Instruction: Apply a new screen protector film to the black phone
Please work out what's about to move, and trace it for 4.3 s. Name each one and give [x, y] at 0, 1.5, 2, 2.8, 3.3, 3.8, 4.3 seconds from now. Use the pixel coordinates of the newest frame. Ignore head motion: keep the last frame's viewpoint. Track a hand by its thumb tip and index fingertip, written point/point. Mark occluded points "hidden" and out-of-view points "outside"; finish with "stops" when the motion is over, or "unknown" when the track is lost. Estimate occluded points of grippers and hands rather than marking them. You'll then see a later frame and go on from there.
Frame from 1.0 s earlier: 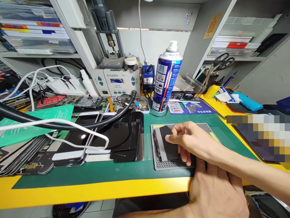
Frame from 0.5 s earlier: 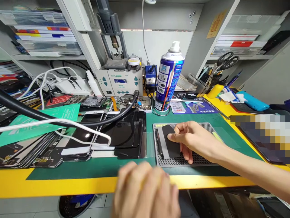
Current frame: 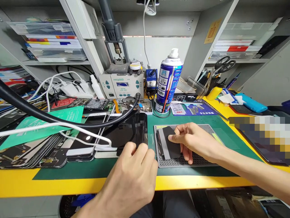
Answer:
black squeegee card with gray felt edge: [169, 142] [191, 119] [215, 123] [233, 136] [201, 144] [198, 133] [208, 137]
right hand: [169, 138]/[180, 142] [188, 114]/[193, 120] [215, 119]/[221, 125] [245, 145]/[229, 135] [223, 161]/[207, 148] [217, 141]/[199, 134] [228, 142]/[211, 133]

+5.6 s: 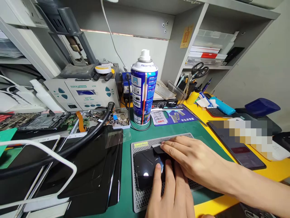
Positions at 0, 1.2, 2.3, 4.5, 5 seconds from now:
black squeegee card with gray felt edge: [161, 150] [152, 160] [158, 139] hidden hidden
black smartphone: [159, 163] [161, 166] [167, 160] hidden hidden
left hand: [218, 211]/[184, 170] [218, 214]/[186, 173] outside/[184, 168] unknown
right hand: [174, 155]/[162, 149] [168, 170]/[154, 161] [159, 146]/[146, 146] unknown

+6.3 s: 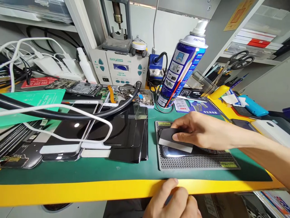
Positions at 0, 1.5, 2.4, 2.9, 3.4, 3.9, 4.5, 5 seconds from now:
black squeegee card with gray felt edge: [176, 140] [189, 145] [204, 153] [194, 145] [216, 135] [223, 136] [219, 152] [237, 139]
right hand: [174, 137]/[182, 142] [192, 146]/[189, 150] [209, 151]/[204, 152] [199, 143]/[194, 145] [212, 135]/[217, 139] [225, 137]/[220, 138] [225, 151]/[220, 152] [232, 138]/[232, 140]

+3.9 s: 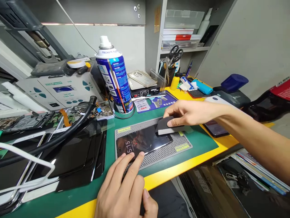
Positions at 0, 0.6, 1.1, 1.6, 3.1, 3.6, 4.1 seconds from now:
black squeegee card with gray felt edge: [169, 125] [167, 141] [177, 124] [175, 129] [171, 117] [170, 116] [173, 111]
left hand: [139, 185]/[145, 180] [142, 182]/[145, 187] [167, 177]/[170, 170] [164, 177]/[167, 176] [167, 173]/[171, 173] stops
right hand: [168, 126]/[169, 128] [167, 139]/[167, 141] [169, 126]/[175, 127] [169, 130]/[177, 133] [167, 119]/[172, 122] [167, 117]/[173, 120] [169, 111]/[176, 115]

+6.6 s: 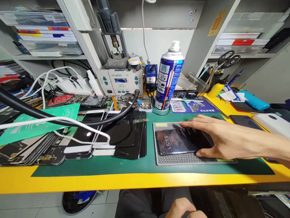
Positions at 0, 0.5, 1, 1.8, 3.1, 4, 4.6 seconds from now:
black smartphone: [183, 141] [183, 142] [190, 126] [186, 146] [184, 149] [185, 154] [186, 168]
right hand: [199, 152]/[179, 125] [201, 153]/[180, 127] [197, 147]/[203, 114] [210, 158]/[201, 148] [218, 178]/[200, 157] [218, 177]/[199, 199] [213, 177]/[207, 201]

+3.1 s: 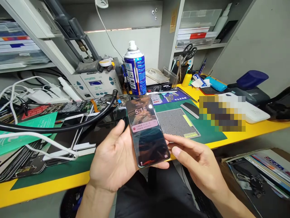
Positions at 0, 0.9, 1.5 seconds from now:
black smartphone: [147, 131] [149, 136] [150, 146]
left hand: [128, 122]/[152, 116] [150, 141]/[146, 118] [151, 150]/[150, 128]
right hand: [171, 147]/[162, 136] [171, 146]/[159, 166] [168, 147]/[167, 168]

